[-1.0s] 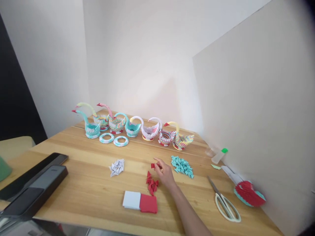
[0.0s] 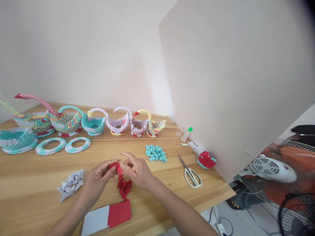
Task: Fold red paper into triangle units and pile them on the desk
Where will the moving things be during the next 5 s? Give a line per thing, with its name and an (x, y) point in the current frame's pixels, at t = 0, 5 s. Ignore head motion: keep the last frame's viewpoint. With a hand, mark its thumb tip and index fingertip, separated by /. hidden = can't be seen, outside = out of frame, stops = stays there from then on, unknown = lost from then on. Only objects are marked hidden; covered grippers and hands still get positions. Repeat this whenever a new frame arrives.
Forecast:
small red paper piece: (116, 167) (105, 177)
left hand: (118, 167)/(119, 162) (107, 172)/(109, 174)
right hand: (123, 166)/(120, 153) (153, 136)/(157, 131)

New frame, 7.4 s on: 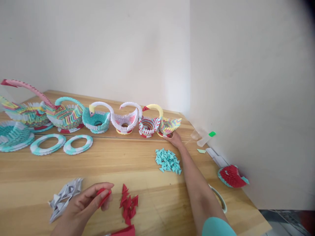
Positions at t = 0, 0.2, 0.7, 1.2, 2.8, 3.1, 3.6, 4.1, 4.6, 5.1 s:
small red paper piece: (104, 196) (104, 196) (147, 167) (163, 140) (162, 140) (163, 143) (164, 144) (163, 143) (163, 164) (123, 188)
left hand: (105, 190)/(109, 188) (107, 190)/(111, 187) (146, 161)/(149, 161) (163, 139)/(166, 139) (165, 135)/(163, 135) (167, 137)/(164, 137) (168, 138)/(166, 139) (166, 138)/(166, 139) (168, 162)/(165, 154) (130, 186)/(129, 182)

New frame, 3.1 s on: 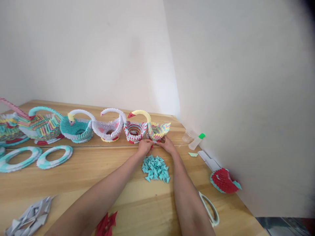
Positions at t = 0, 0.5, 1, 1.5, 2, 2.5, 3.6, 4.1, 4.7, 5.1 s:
small red paper piece: (151, 148) (152, 149) (150, 149) (140, 173) (86, 207) (77, 207) (81, 210) (91, 208) (90, 212) (91, 218)
yellow-necked multicolored origami swan: (157, 131) (157, 131) (157, 132) (156, 131) (150, 136) stops
left hand: (154, 142)/(153, 142) (156, 143)/(154, 143) (153, 143)/(154, 144) (144, 171)/(144, 162) (92, 204)/(97, 199) (82, 206)/(94, 190) (82, 213)/(87, 214) (89, 221)/(94, 223) (88, 212)/(90, 217) (93, 215)/(93, 228)
right hand: (155, 143)/(157, 135) (157, 143)/(158, 135) (157, 144)/(158, 135) (161, 140)/(162, 132) (175, 142)/(178, 133) (160, 164)/(157, 156) (95, 212)/(83, 218) (97, 206)/(95, 211) (95, 209)/(93, 212) (92, 214)/(96, 223)

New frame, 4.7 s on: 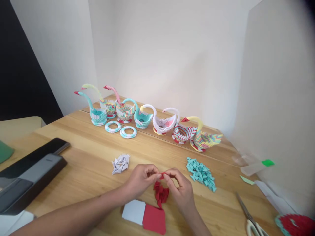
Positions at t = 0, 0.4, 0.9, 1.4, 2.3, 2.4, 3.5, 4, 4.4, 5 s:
small red paper piece: (162, 176) (161, 180) (162, 181) (163, 179) (163, 177) (164, 175) (164, 175) (160, 172) (161, 171) (161, 169)
left hand: (162, 174)/(160, 179) (162, 179)/(161, 188) (163, 181)/(162, 187) (162, 179)/(160, 187) (162, 177)/(160, 181) (161, 175)/(159, 179) (163, 175)/(161, 169) (163, 173)/(161, 179) (161, 173)/(158, 182) (161, 173)/(160, 177)
right hand: (166, 175)/(164, 177) (165, 177)/(165, 185) (166, 178)/(169, 190) (165, 177)/(161, 177) (166, 176)/(163, 176) (166, 175)/(164, 174) (170, 177)/(166, 180) (167, 179)/(161, 181) (166, 177)/(162, 177) (166, 175)/(164, 175)

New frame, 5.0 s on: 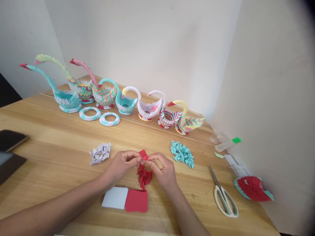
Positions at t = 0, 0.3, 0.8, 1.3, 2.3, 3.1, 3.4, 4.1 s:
small red paper piece: (144, 155) (145, 155) (144, 155) (142, 154) (145, 160) (141, 162) (141, 162) (143, 165)
right hand: (149, 160)/(147, 161) (149, 158)/(149, 161) (148, 156)/(150, 160) (146, 158)/(148, 151) (147, 160)/(146, 157) (151, 162)/(143, 162) stops

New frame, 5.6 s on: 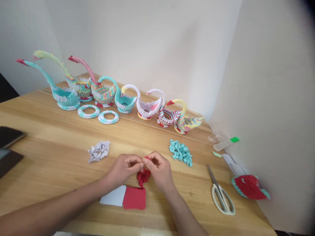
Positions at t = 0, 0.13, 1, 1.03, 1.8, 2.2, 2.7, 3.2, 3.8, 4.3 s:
small red paper piece: (146, 160) (147, 162) (142, 156) (142, 156) (141, 161) (139, 162) (138, 162) (140, 163) (141, 159) (144, 158)
left hand: (144, 164)/(142, 171) (145, 165)/(143, 172) (142, 154)/(138, 159) (142, 154)/(138, 158) (142, 155)/(138, 162) (143, 157)/(139, 163) (142, 155)/(137, 163) (143, 161)/(139, 165) (142, 161)/(140, 165) (141, 158)/(138, 165)
right hand: (144, 158)/(146, 163) (150, 154)/(148, 165) (148, 159)/(143, 150) (148, 158)/(144, 149) (146, 158)/(144, 160) (143, 159)/(144, 163) (147, 160)/(143, 161) (146, 162)/(141, 165) (143, 161)/(144, 158) (146, 158)/(144, 153)

